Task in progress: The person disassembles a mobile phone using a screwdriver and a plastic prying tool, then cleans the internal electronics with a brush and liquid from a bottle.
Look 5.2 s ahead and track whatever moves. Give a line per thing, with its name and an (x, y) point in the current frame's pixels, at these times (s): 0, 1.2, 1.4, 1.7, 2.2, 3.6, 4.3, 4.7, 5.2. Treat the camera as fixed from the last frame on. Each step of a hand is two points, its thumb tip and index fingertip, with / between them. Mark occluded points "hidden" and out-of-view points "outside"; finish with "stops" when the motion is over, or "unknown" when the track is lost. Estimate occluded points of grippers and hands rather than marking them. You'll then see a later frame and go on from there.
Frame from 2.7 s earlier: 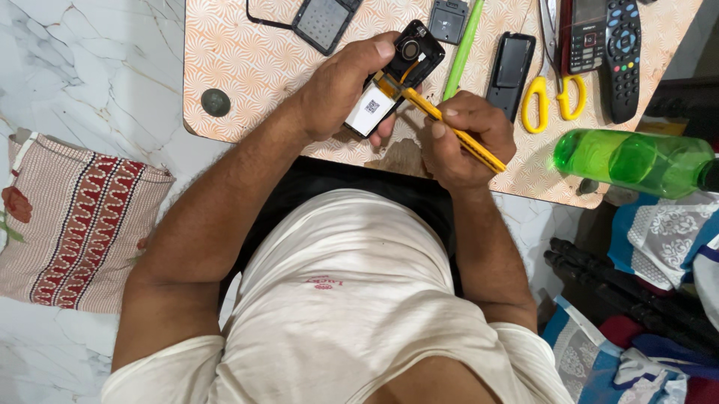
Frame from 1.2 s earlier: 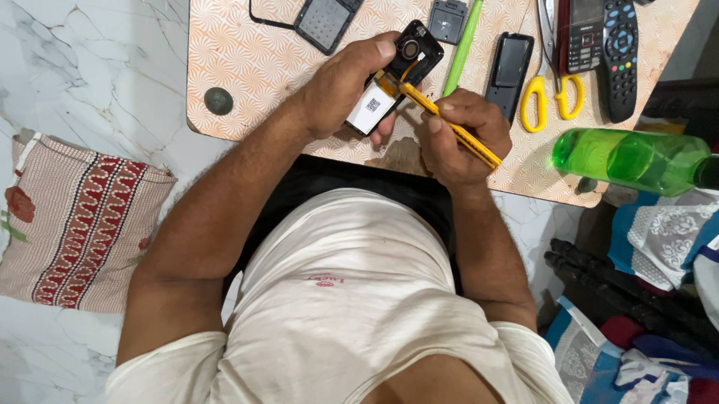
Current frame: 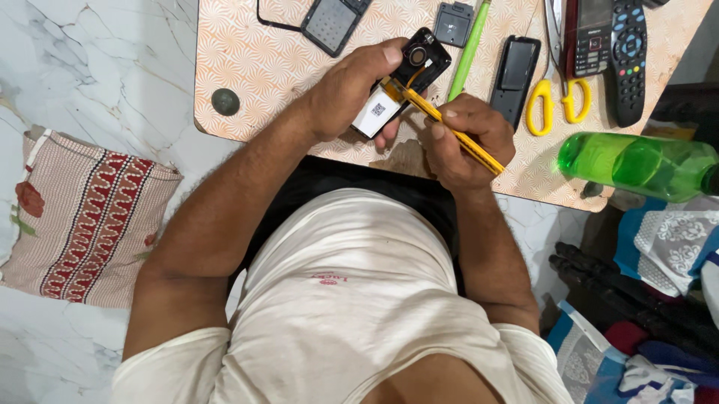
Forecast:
left hand: (396, 47)/(419, 80) (388, 40)/(421, 84) (389, 38)/(421, 82) (390, 40)/(420, 82) (390, 40)/(420, 84) (389, 42)/(414, 89) (391, 39)/(411, 101) stops

